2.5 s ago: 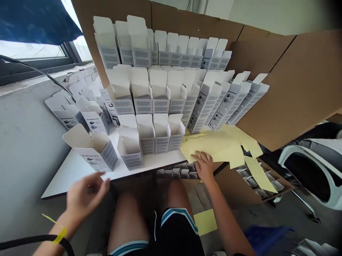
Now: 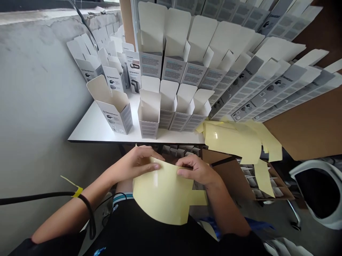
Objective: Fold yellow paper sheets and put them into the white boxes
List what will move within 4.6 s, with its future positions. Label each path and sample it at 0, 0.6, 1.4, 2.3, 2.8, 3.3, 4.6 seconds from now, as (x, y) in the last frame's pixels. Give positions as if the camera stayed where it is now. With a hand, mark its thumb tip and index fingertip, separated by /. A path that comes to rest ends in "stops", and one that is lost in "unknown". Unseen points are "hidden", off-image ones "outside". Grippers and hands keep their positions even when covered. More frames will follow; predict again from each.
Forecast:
glossy yellow paper sheet: (162, 191) (164, 192) (170, 181) (182, 177) (242, 144) (249, 133) (222, 140)
left hand: (159, 166)/(163, 162) (165, 172)/(166, 168) (165, 180)/(167, 181) (162, 170)/(164, 175) (165, 165)/(163, 172) (165, 166)/(161, 173) (133, 147)/(118, 137)
right hand: (176, 174)/(175, 177) (171, 178)/(185, 181) (169, 184)/(179, 193) (201, 182)/(210, 192) (264, 148)/(256, 157) (259, 137)/(251, 145) (166, 162)/(165, 166)

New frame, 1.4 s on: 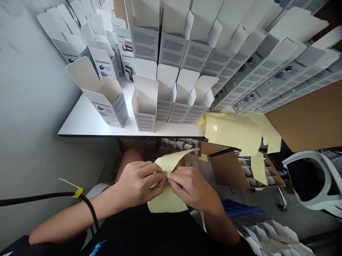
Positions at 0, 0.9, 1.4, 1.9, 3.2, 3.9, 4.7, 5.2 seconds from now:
white cardboard box: (104, 99) (104, 99) (104, 99) (104, 99) (104, 99) (76, 115) (120, 119) (123, 117)
glossy yellow paper sheet: (168, 181) (180, 177) (243, 138) (251, 126) (224, 133) stops
left hand: (163, 177)/(166, 177) (161, 167)/(162, 171) (163, 161)/(161, 168) (163, 161)/(159, 168) (129, 142)/(111, 131) (89, 161)/(68, 113) (137, 161)/(118, 128) (138, 161)/(122, 129)
right hand: (168, 180)/(178, 189) (202, 179)/(211, 189) (269, 142)/(258, 150) (263, 130)/(254, 138) (165, 156)/(163, 161) (135, 163)/(132, 167) (148, 165)/(139, 171) (150, 164)/(142, 165)

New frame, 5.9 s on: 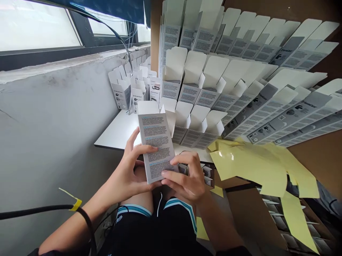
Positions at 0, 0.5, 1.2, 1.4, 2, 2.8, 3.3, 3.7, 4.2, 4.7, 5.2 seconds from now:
white cardboard box: (170, 122) (170, 122) (161, 132) stops
white cardboard box: (157, 145) (181, 155) (179, 135) (180, 135) (180, 137) (181, 134) stops
white cardboard box: (121, 94) (121, 94) (121, 94) (121, 94) (121, 92) (137, 125) (139, 123) stops
glossy yellow paper sheet: (235, 161) (235, 161) (235, 161) (235, 161) (235, 161) (235, 161) (235, 161) (213, 174) (163, 198) (152, 185) (154, 184)
left hand: (159, 182)/(155, 152) (163, 187)/(173, 180) (162, 147)/(159, 136) (163, 150)/(159, 135) (125, 90)/(121, 89) (131, 126)/(127, 124) unknown
right hand: (165, 178)/(163, 173) (181, 187)/(186, 157) (175, 151)/(181, 140) (175, 151)/(185, 139) (180, 149)/(190, 138) (191, 154)/(197, 143) (222, 173)/(219, 162) (195, 197)/(188, 184) (168, 183)/(165, 173) (167, 176)/(166, 180) (167, 181)/(167, 183)

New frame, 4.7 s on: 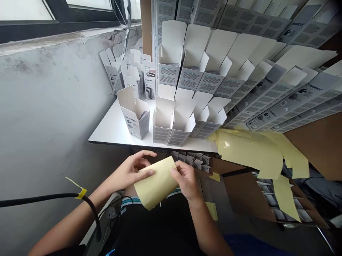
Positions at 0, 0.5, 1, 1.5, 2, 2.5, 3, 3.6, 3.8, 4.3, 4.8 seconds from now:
glossy yellow paper sheet: (156, 183) (158, 182) (164, 185) (162, 195) (160, 206) (171, 191) (173, 179) (170, 174) (171, 171) (164, 202) (164, 185)
left hand: (156, 171)/(156, 161) (162, 175)/(160, 164) (162, 169)/(161, 160) (165, 175)/(166, 171) (165, 188)/(164, 185) (167, 191)/(169, 189) (168, 188)/(170, 186) (155, 169)/(152, 160) (156, 167)/(156, 170) (165, 184)/(166, 178) (169, 184)/(170, 179)
right hand: (170, 169)/(169, 173) (170, 174)/(170, 176) (169, 181)/(179, 184) (175, 176)/(171, 163) (170, 192)/(182, 191) (172, 191)/(178, 201) (173, 187)/(176, 198) (180, 186)/(178, 192) (179, 191)/(176, 194) (173, 187)/(170, 180) (171, 185)/(183, 193)

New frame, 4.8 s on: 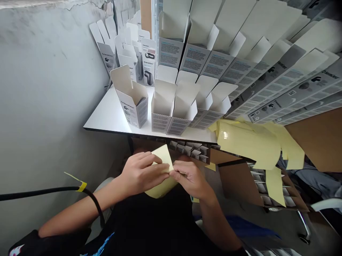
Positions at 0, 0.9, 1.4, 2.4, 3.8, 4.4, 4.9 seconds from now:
white cardboard box: (133, 100) (133, 100) (133, 100) (133, 100) (121, 108) (136, 117) (143, 114)
glossy yellow paper sheet: (161, 173) (165, 176) (163, 168) (236, 140) stops
left hand: (167, 172)/(168, 167) (167, 174)/(170, 174) (164, 168)/(165, 171) (163, 159)/(163, 165) (124, 128)/(118, 110) (145, 156)/(134, 127) (150, 155)/(140, 123)
right hand: (169, 172)/(180, 180) (172, 175)/(180, 186) (175, 176)/(181, 187) (264, 136)/(275, 137) (169, 167)/(166, 170) (174, 160)/(169, 159) (163, 159)/(159, 159)

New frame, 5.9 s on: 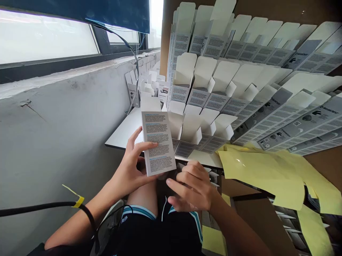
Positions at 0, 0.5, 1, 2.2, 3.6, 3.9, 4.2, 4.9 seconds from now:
white cardboard box: (158, 140) (161, 147) (197, 159) (207, 141) stops
white cardboard box: (133, 90) (133, 90) (133, 90) (149, 103) (138, 124) stops
glossy yellow paper sheet: (245, 167) (245, 167) (245, 167) (245, 167) hidden (172, 193) (161, 195) (168, 188)
left hand: (160, 173)/(157, 147) (162, 185)/(159, 153) (176, 186)/(190, 184) (147, 104)/(143, 102) unknown
right hand: (169, 196)/(168, 181) (167, 182)/(162, 181) unknown

